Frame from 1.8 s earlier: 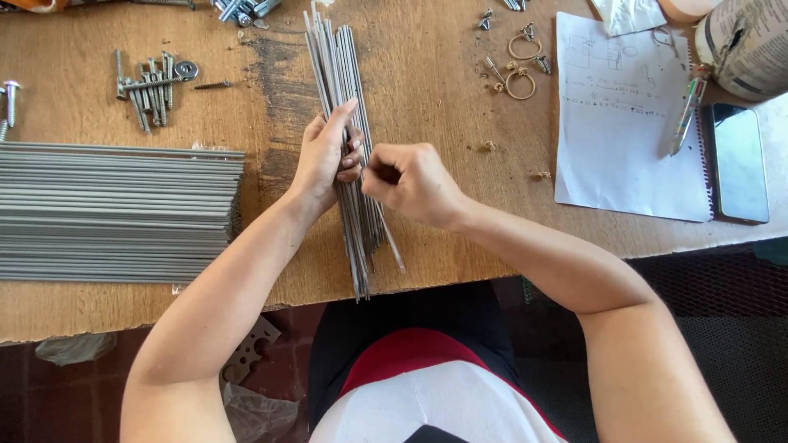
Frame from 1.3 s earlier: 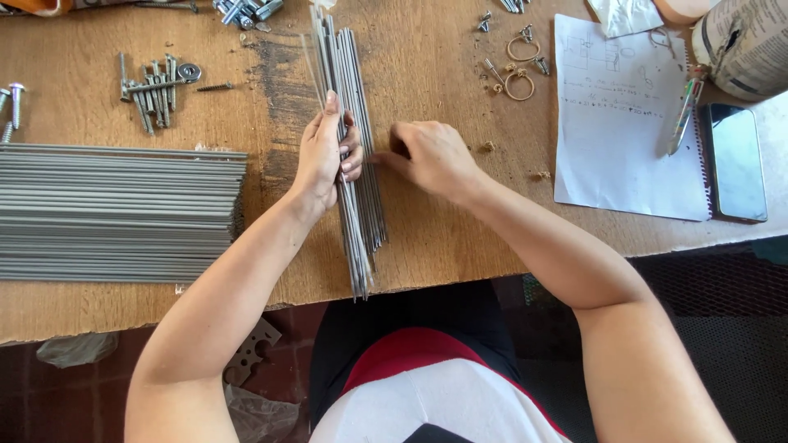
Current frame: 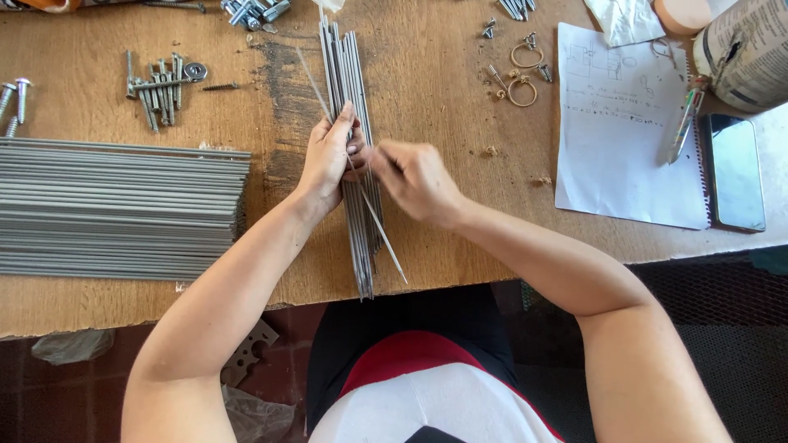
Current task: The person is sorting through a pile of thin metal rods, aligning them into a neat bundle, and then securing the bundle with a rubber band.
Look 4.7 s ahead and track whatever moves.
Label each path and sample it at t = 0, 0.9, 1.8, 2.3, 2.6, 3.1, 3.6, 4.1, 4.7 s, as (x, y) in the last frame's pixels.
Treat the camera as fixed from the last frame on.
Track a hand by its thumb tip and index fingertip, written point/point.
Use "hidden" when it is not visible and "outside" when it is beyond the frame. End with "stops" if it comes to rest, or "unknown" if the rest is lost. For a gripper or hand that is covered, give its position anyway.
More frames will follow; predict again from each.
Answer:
thin metal rod: hidden (399, 124) (337, 154) hidden hidden hidden hidden hidden hidden
thin metal rod: hidden hidden hidden (378, 136) (400, 129) (404, 140) (355, 168) (344, 150) hidden
thin metal rod: hidden hidden hidden hidden hidden hidden hidden (372, 133) (405, 130)
left hand: (349, 101)/(355, 124) (347, 96)/(358, 126) (331, 89)/(348, 123) (339, 91)/(355, 127) (337, 91)/(355, 127) (363, 105)/(349, 124) (358, 111)/(349, 127) (341, 105)/(345, 127) (346, 99)/(352, 126)
right hand: (371, 158)/(377, 180) (403, 146)/(416, 148) (375, 148)/(397, 152) (385, 146)/(405, 150) (400, 148)/(413, 148) (405, 153)/(413, 158) (360, 170)/(362, 183) (384, 153)/(398, 149) (402, 157)/(423, 165)

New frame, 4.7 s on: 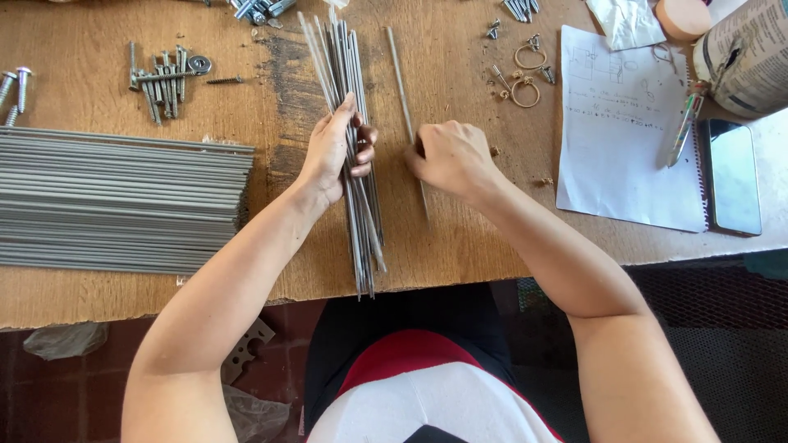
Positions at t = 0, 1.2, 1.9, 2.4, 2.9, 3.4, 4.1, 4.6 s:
thin metal rod: hidden hidden hidden (390, 131) (436, 142) (380, 142) (353, 152) (340, 135)
left hand: (352, 96)/(357, 123) (344, 96)/(344, 120) (341, 96)/(348, 110) (344, 98)/(349, 112) (361, 106)/(359, 118) (376, 109)/(361, 130) (374, 100)/(369, 130) (354, 92)/(344, 112)
right hand: (406, 155)/(426, 164) (370, 170)/(368, 162) (402, 155)/(388, 153) (404, 150)/(389, 146) (433, 135)/(446, 144) (386, 146)/(382, 155) (380, 146)/(369, 128) (405, 143)/(384, 139)

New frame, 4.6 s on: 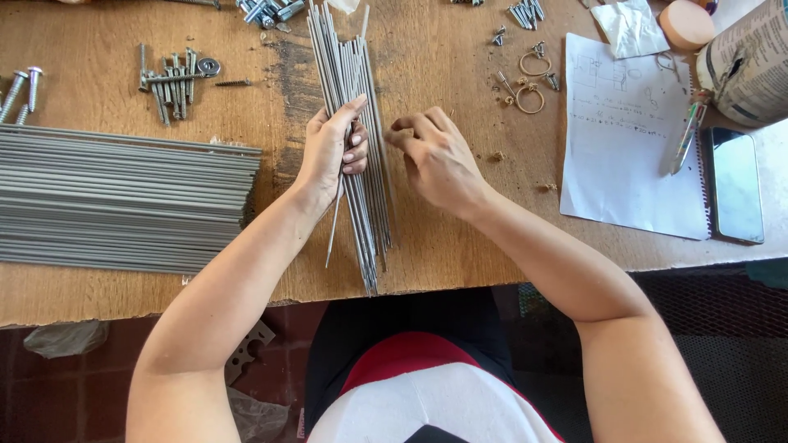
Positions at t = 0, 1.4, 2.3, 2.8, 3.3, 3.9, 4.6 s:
thin metal rod: hidden hidden (398, 136) (434, 153) (413, 117) hidden hidden
left hand: (362, 96)/(352, 115) (371, 100)/(371, 116) (361, 97)/(356, 117) (369, 100)/(356, 118) (357, 102)/(357, 114) (364, 101)/(351, 108) (358, 105)/(350, 108)
right hand: (412, 147)/(390, 143) (382, 148)/(381, 157) (398, 154)/(408, 147) (430, 162)/(443, 157) (416, 141)/(414, 144) (378, 165)/(375, 160) (416, 144)/(390, 141)

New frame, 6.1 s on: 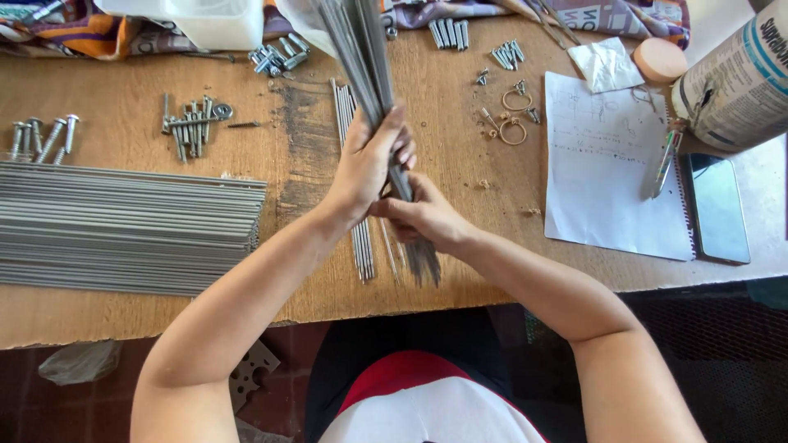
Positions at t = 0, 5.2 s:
bundle of thin metal rods: (385, 135) (382, 161)
right hand: (369, 208)/(384, 206) (365, 217)/(395, 187)

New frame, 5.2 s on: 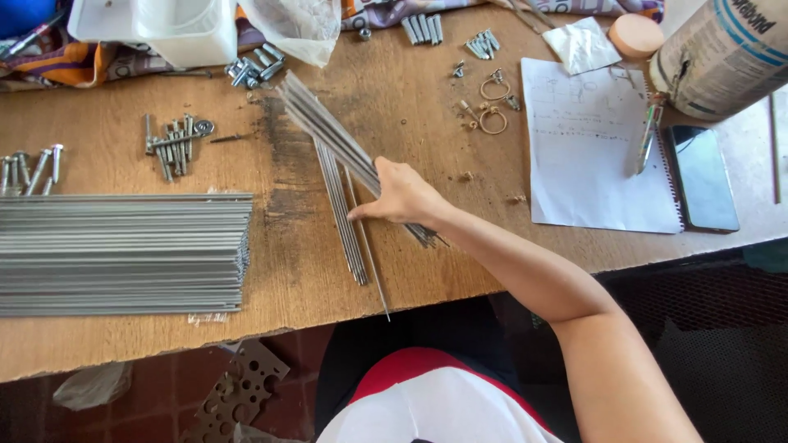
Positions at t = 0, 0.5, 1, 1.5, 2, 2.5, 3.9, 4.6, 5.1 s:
bundle of thin metal rods: (363, 164) (370, 160) (389, 138) (407, 116) (422, 112) (386, 133) (282, 153) (291, 152) (294, 157)
thin metal rod: hidden hidden hidden hidden (308, 181) (329, 193) hidden hidden hidden
thin metal rod: hidden hidden hidden hidden hidden hidden (368, 190) (359, 160) (305, 154)
right hand: (351, 221)/(379, 188) (383, 208)/(396, 183) (389, 167)/(396, 172) (394, 131)/(399, 140) (407, 125)/(411, 135) (374, 156)/(383, 165) (364, 201)/(380, 182) (372, 175)/(369, 171) (361, 195)/(343, 182)

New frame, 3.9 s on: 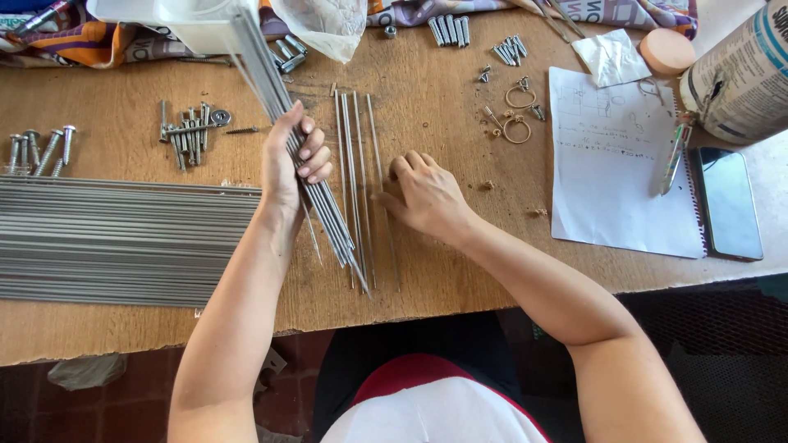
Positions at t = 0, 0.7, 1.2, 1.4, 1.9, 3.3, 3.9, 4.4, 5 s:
bundle of thin metal rods: (299, 148) (309, 147) (311, 152) (314, 159) (315, 161) (320, 157) (319, 160) (326, 161) (317, 151)
thin metal rod: (383, 191) (376, 159) (322, 149) hidden hidden hidden hidden hidden hidden
thin metal rod: (364, 190) (364, 190) (361, 188) (391, 188) (434, 196) hidden hidden hidden hidden
thin metal rod: hidden hidden hidden (353, 192) (353, 192) (353, 192) (379, 189) (403, 170) hidden
left hand: (297, 106)/(305, 131) (317, 113)/(322, 146) (311, 113)/(317, 139) (310, 113)/(325, 128) (320, 118)/(325, 141) (299, 108)/(339, 137) (305, 107)/(335, 136) (337, 124)/(338, 150) (307, 116)/(327, 138)
right hand: (378, 201)/(395, 183) (389, 176)/(386, 172) (377, 195)/(359, 181) (375, 189)/(384, 186) (424, 181)/(442, 190) (387, 183)/(359, 174) (374, 185)/(394, 178) (396, 171)/(405, 172) (367, 186)/(354, 176)

